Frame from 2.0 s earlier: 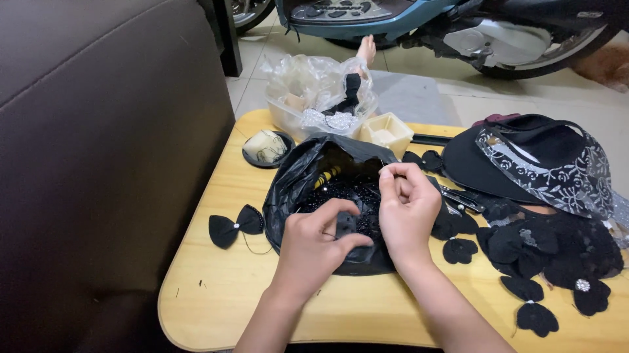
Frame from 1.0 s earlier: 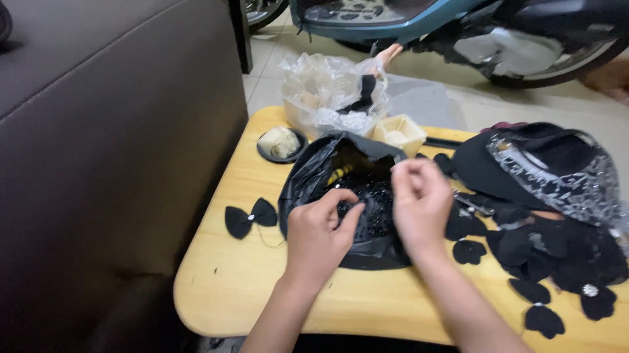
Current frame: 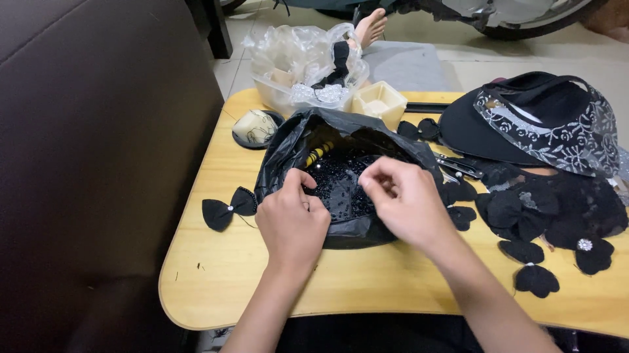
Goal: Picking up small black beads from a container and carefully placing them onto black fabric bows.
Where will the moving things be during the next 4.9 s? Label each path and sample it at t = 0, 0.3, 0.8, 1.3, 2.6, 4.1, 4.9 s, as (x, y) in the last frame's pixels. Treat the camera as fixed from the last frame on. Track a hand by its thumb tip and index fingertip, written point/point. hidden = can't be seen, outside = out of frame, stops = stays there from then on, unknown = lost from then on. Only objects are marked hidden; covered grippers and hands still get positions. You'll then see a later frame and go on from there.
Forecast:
right hand: (368, 185)/(361, 186) (370, 199)/(364, 194) (367, 197)/(362, 193) (368, 198)/(361, 193) (363, 194)/(354, 190) (366, 203)/(361, 200) (365, 207)/(361, 207)

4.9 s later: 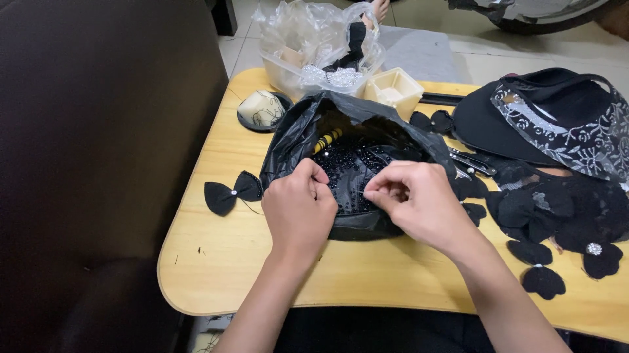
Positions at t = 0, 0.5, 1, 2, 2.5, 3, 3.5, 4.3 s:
sewing needle with black thread: (360, 193) (361, 196) hidden hidden hidden (371, 176) (375, 194) (373, 194)
right hand: (374, 199)/(370, 199) (376, 200)/(370, 202) (375, 201)/(370, 201) (362, 202)/(355, 205) (356, 203)/(343, 196) (385, 184)/(382, 184) (391, 202)/(387, 200) (388, 200)/(383, 199)

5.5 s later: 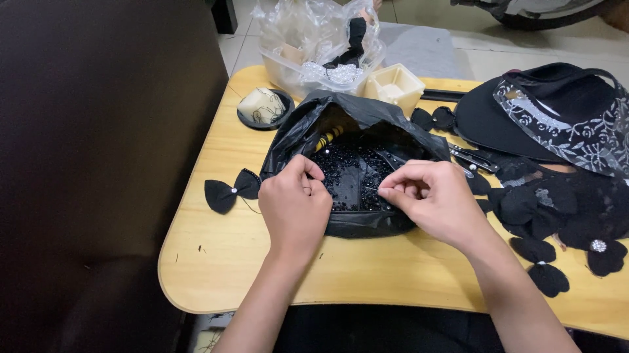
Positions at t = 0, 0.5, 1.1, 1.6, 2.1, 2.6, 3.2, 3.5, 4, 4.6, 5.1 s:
sewing needle with black thread: (371, 189) (352, 174) (365, 165) (368, 184) (362, 188) (379, 175) (396, 162) (381, 178) (379, 184) (386, 159) (367, 148)
left hand: (304, 189)/(319, 186) (271, 171)/(275, 169) (310, 236)/(299, 233) (312, 184)/(301, 190) (321, 162)/(330, 163) (333, 166)/(339, 168) (350, 175)/(349, 175) (335, 168)/(343, 168) (339, 170)/(346, 168) (387, 201)/(378, 202) (343, 182)/(330, 201)
right hand: (390, 198)/(384, 195) (369, 180)/(364, 176) (380, 172)/(376, 166) (387, 192)/(381, 189) (378, 193)/(370, 190) (395, 181)/(391, 175) (409, 174)/(408, 165) (396, 187)/(393, 180) (394, 191)/(389, 186) (396, 162)/(396, 156) (373, 155)/(374, 151)

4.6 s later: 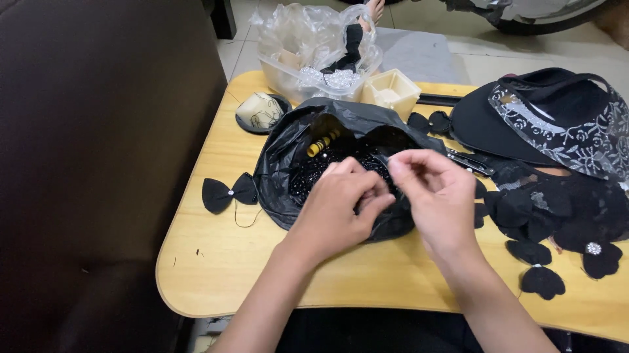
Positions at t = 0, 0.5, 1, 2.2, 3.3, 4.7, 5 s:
sewing needle with black thread: (383, 160) (365, 149) (385, 170) (377, 180) (375, 190) (365, 180) (364, 182)
left hand: (385, 202)/(376, 203) (341, 183)/(328, 202) (351, 208)/(359, 205) stops
right hand: (393, 163)/(394, 157) (371, 156)/(372, 153) (396, 178)/(395, 171) (391, 189)/(386, 183) (389, 197)/(384, 199) (379, 187)/(373, 187) (375, 190)/(370, 191)

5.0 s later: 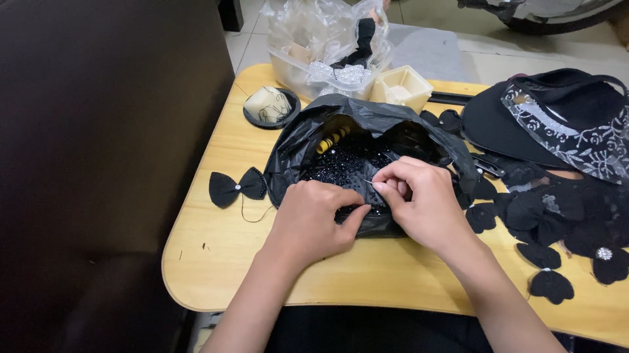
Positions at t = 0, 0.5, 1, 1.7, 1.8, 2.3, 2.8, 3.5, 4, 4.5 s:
sewing needle with black thread: (370, 181) hidden hidden hidden (459, 133) (430, 170) (412, 173) (520, 124) (476, 150) (442, 162)
black fabric bow with rhinestone: (238, 186) (238, 186) (238, 186) (238, 186) (238, 186) (238, 186) (238, 186) (238, 186) (238, 186) (309, 237)
black plastic bag of beads: (364, 166) (364, 166) (370, 174) (377, 175) stops
left hand: (356, 210)/(361, 207) (355, 211)/(361, 207) (363, 184)/(360, 179) (442, 141)/(450, 137) (448, 153)/(454, 149) (398, 169)/(383, 171) (333, 153)/(332, 149) (331, 176)/(325, 181) (325, 160)/(312, 168) (371, 189)/(369, 199)
right hand: (381, 190)/(376, 191) (379, 192)/(366, 182) (393, 161)/(385, 149) (451, 139)/(443, 145) (458, 141)/(450, 147) (453, 151)/(446, 157) (429, 151)/(424, 159) (521, 140)/(522, 143) (485, 160)/(486, 160) (469, 145)/(467, 128)

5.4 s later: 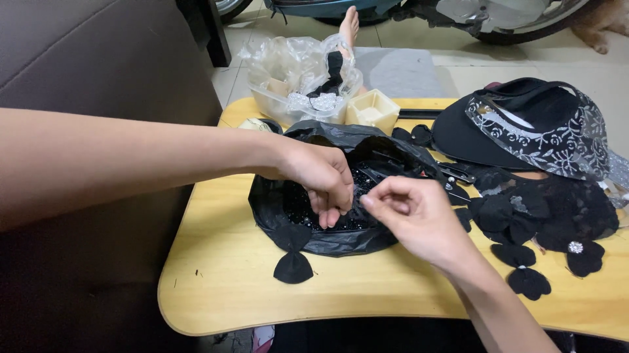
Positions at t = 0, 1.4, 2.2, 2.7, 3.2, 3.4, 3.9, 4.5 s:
black fabric bow with rhinestone: (293, 252) (320, 223) (333, 211) (329, 197) (325, 184) (325, 184) (325, 184) hidden
left hand: (345, 212)/(340, 218) (353, 208)/(350, 213) (352, 209)/(353, 203) (337, 168)/(337, 138) (348, 256)/(456, 226) (343, 284)/(477, 277) (380, 251)/(475, 232) (368, 248)/(473, 216)
right hand: (366, 205)/(362, 205) (358, 193)/(352, 184) (365, 205)/(361, 200) (337, 183)/(328, 173) (308, 175)/(311, 174) (308, 178)/(310, 177) (308, 179)/(311, 176) (312, 176)/(310, 175)

